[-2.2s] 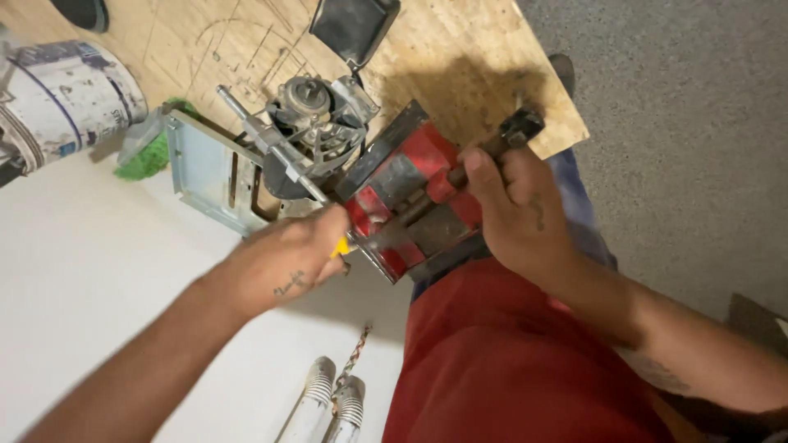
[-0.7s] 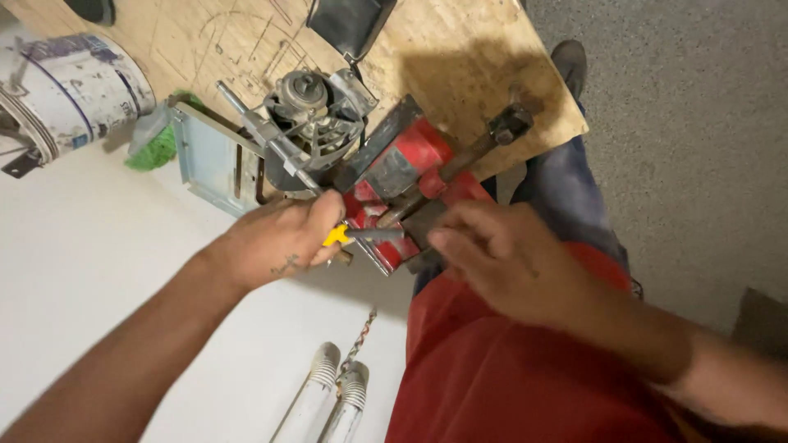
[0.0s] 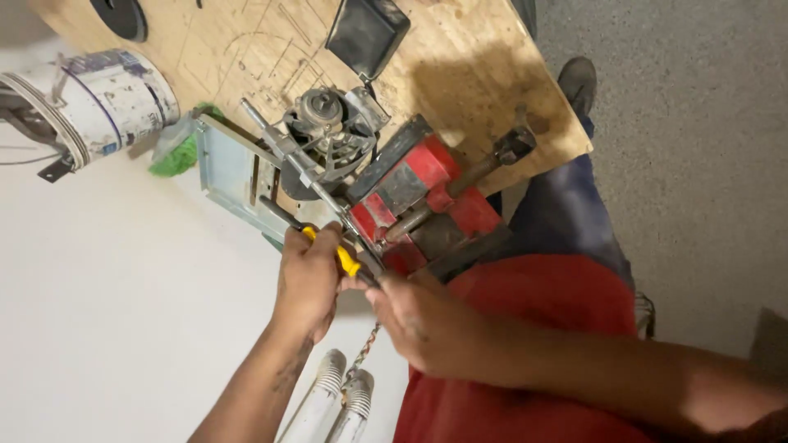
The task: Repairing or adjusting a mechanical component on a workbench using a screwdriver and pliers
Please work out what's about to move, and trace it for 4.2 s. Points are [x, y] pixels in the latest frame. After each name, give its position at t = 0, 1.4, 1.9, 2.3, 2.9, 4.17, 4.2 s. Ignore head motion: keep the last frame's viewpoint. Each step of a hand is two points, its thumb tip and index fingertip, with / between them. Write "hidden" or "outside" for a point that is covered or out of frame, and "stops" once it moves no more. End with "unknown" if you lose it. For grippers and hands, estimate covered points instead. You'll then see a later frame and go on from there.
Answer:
yellow tap wrench with metal handles: [330, 250] [350, 257] [327, 241] [346, 242] [339, 251] [326, 238] [326, 243]
left hand: [340, 232]/[352, 262] [347, 250]/[348, 244] [343, 229]/[334, 237] [357, 261]/[347, 239] [292, 247]/[285, 214] [350, 250]/[346, 248] [347, 246]/[346, 255]
right hand: [376, 307]/[368, 305] [375, 273]/[393, 287] [369, 306]/[369, 318] [369, 327]/[391, 336] [374, 288]/[395, 289] [360, 302]/[365, 307] [359, 306]/[363, 311]

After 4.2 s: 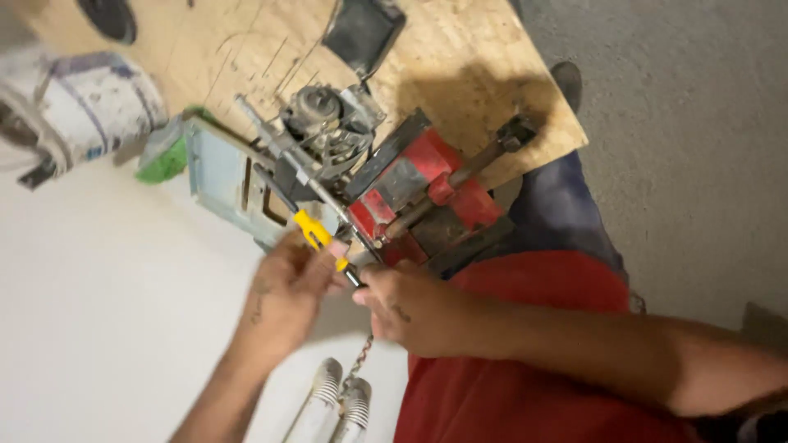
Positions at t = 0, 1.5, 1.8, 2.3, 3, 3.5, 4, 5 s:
yellow tap wrench with metal handles: [321, 240] [327, 249] [336, 257] [315, 257] [311, 249] [317, 256] [292, 257] [325, 239]
left hand: [344, 242]/[342, 252] [303, 256]/[311, 257] [325, 229]/[322, 226] [348, 210]/[354, 209] [343, 278]/[319, 228] [303, 226]/[339, 234] [286, 226]/[320, 223] [305, 224]/[305, 193]
right hand: [357, 303]/[360, 308] [371, 244]/[360, 232] [356, 296]/[370, 303] [279, 287]/[292, 308] [323, 224]/[354, 221] [346, 287]/[373, 322] [303, 280]/[309, 305] [326, 262]/[380, 240]

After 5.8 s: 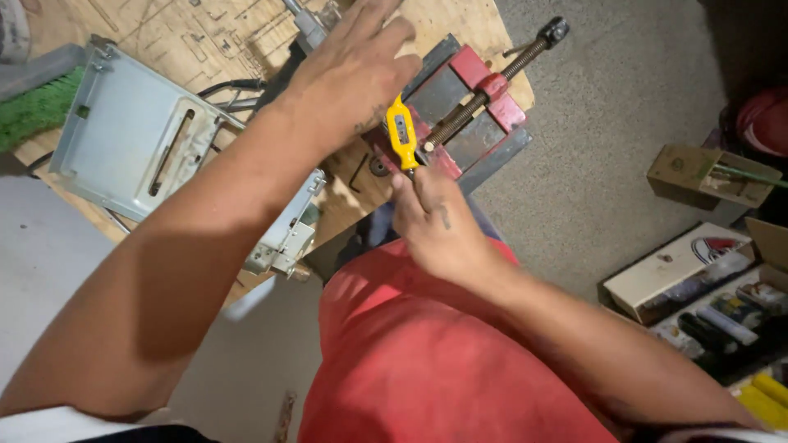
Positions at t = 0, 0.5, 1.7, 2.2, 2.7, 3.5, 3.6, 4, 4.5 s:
left hand: [387, 80]/[398, 67] [390, 120]/[357, 70] [293, 110]/[309, 69] [351, 45]/[384, 7] [308, 87]/[314, 87] [464, 83]/[475, 73] [400, 56]/[417, 50] [327, 196]/[325, 180] [290, 147]/[306, 128]
right hand: [397, 176]/[416, 209] [440, 55]/[433, 38] [440, 137]/[463, 163] [414, 160]/[417, 197] [441, 136]/[443, 176] [362, 158]/[341, 192] [394, 173]/[381, 210] [437, 61]/[449, 94] [464, 105]/[484, 145]

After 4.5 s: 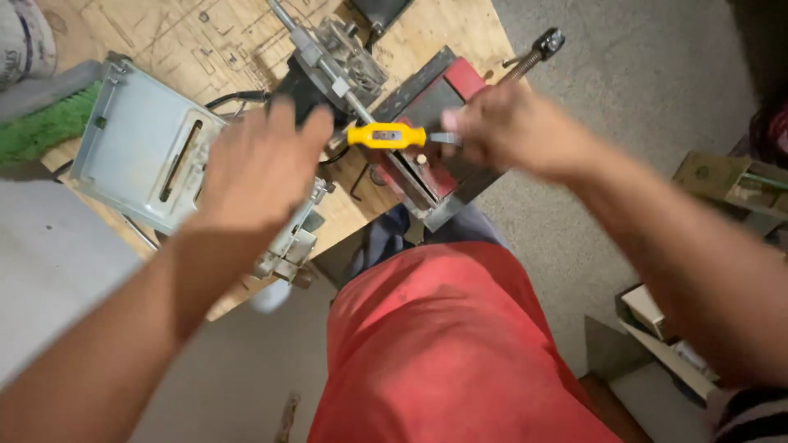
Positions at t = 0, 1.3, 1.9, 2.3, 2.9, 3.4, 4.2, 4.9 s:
left hand: [283, 154]/[299, 136] [366, 57]/[371, 58] [311, 143]/[299, 158] [347, 198]/[330, 210] [435, 53]/[432, 28] [320, 174]/[320, 192] [413, 139]/[361, 92] [300, 114]/[307, 104]
right hand: [450, 115]/[472, 155] [411, 226]/[414, 237] [462, 109]/[485, 137] [426, 49]/[439, 67] [349, 200]/[385, 242] [440, 89]/[441, 93] [450, 56]/[448, 49] [448, 177]/[447, 181]

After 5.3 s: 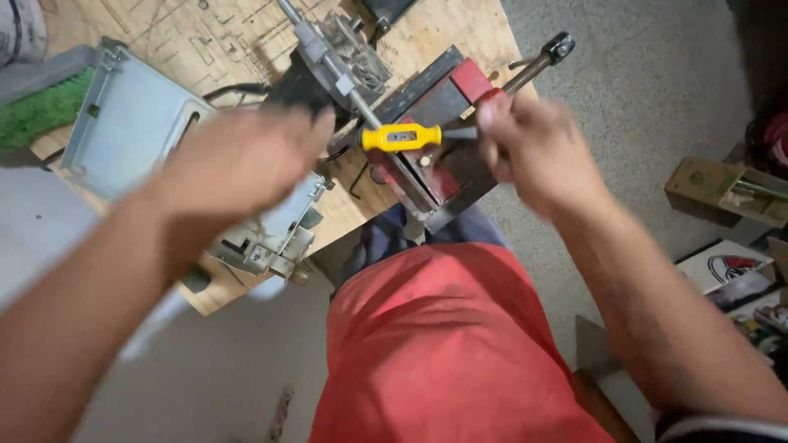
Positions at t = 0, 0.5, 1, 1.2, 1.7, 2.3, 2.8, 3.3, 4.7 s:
yellow tap wrench with metal handles: [401, 137] [388, 135] [387, 150] [387, 146] [384, 149] [386, 132] [412, 134] [389, 144] [389, 145]
left hand: [294, 151]/[301, 143] [371, 229]/[361, 222] [418, 59]/[436, 44] [424, 55]/[414, 21] [349, 218]/[348, 197] [375, 43]/[363, 28] [451, 134]/[472, 115] [486, 157]/[502, 150] [464, 118]/[459, 134]
right hand: [484, 107]/[484, 148] [390, 24]/[412, 61] [360, 223]/[371, 253] [373, 196]/[388, 222] [419, 58]/[437, 65] [398, 230]/[410, 249] [353, 234]/[337, 237] [306, 155]/[311, 171] [307, 232]/[286, 213]

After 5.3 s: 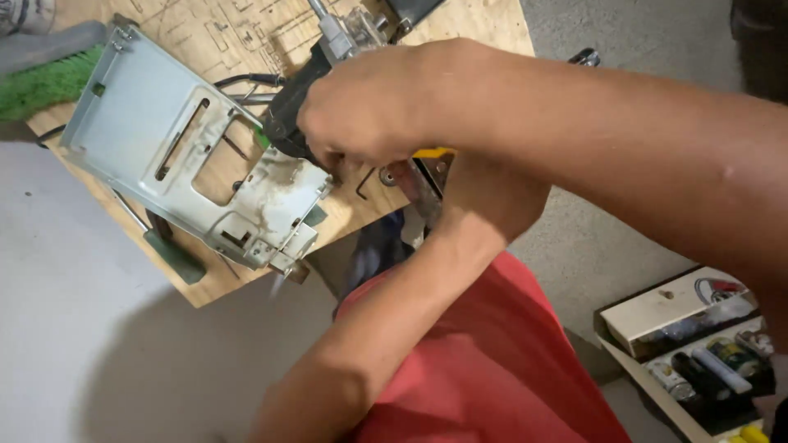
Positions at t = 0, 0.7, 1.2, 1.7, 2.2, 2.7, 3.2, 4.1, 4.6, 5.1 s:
yellow tap wrench with metal handles: [425, 148] [408, 150] [430, 136] [422, 143] [414, 150] [420, 136] [415, 139] [407, 146] [420, 135] [427, 141]
left hand: [529, 149]/[531, 148] [352, 208]/[360, 175] [485, 64]/[484, 37] [549, 147]/[540, 119] [435, 246]/[451, 227] [378, 53]/[391, 46] [470, 99]/[472, 77] [421, 222]/[433, 206] [412, 17]/[424, 21] [535, 89]/[532, 67]
right hand: [397, 137]/[378, 138] [455, 95]/[471, 100] [379, 218]/[398, 250] [354, 211]/[314, 219] [392, 51]/[410, 53] [447, 231]/[457, 246] [436, 132]/[431, 131] [405, 47]/[437, 72] [453, 245]/[449, 238] [331, 385]/[267, 290]

